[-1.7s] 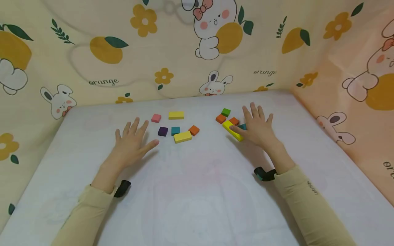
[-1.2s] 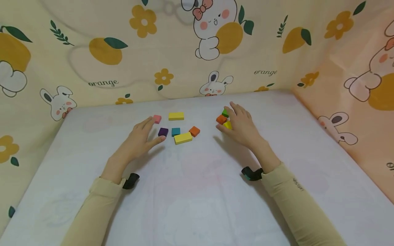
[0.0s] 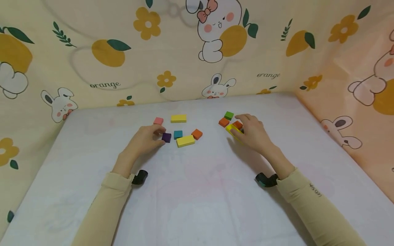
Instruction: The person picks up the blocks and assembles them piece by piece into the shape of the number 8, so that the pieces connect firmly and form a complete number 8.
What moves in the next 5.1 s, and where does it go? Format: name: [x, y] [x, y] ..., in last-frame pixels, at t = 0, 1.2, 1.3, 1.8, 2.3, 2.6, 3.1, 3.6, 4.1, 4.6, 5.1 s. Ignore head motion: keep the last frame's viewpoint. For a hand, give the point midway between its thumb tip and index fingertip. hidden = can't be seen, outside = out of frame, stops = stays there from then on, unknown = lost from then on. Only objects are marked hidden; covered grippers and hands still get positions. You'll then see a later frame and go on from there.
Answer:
purple square block: [166, 137] [175, 151] stops
long bright yellow block: [233, 131] [234, 133] [235, 133] [235, 134] [236, 134] [235, 134] [235, 134] [234, 135] [215, 133] [198, 144] [196, 154]
left hand: [169, 137] [177, 152] stops
right hand: [237, 125] [241, 135] [241, 134] [243, 134] [243, 137] [243, 137] [242, 137] [241, 135] [225, 133] [207, 142] [203, 152]

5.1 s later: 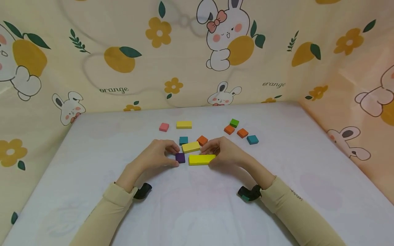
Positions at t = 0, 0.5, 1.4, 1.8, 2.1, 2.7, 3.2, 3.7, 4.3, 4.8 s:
left hand: [184, 158] [185, 157] [185, 156] [185, 155] [185, 155] [184, 155] [167, 132] [163, 126] [168, 126] [167, 127]

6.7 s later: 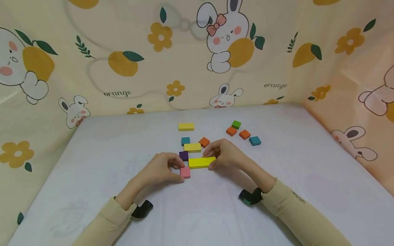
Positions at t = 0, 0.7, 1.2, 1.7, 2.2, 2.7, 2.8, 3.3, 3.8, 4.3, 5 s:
right hand: [210, 161] [209, 161] [209, 161] [209, 161] [211, 152] [209, 138] [208, 138] stops

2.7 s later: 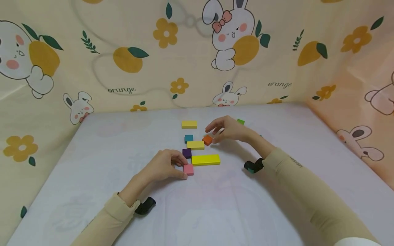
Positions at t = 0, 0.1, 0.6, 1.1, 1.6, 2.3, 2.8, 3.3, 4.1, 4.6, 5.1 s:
orange square block: [207, 139] [207, 139] [208, 140] [208, 140] [208, 140] [207, 140] [215, 139] [221, 146] [222, 151] stops
right hand: [212, 136] [212, 136] [212, 139] [212, 139] [212, 139] [212, 139] [220, 139] [226, 146] [227, 150] stops

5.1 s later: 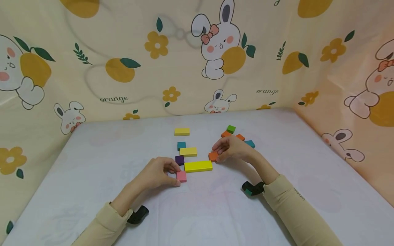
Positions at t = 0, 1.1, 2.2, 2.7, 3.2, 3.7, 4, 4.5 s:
teal square block: [250, 143] [250, 143] [251, 145] [234, 161] [221, 174] [220, 175] [218, 175] [217, 174]
right hand: [219, 155] [251, 135] [253, 145] [237, 162] [224, 174] stops

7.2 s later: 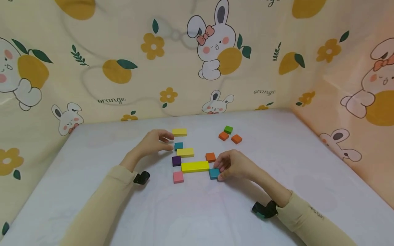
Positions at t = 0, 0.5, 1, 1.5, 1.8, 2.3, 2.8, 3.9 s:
teal square block: [179, 146] [179, 146] [169, 146] [160, 170] [175, 188] [182, 191] [182, 189] [183, 187]
left hand: [178, 143] [181, 146] [172, 148] [162, 173] [177, 190] [184, 193] [185, 191] [186, 190]

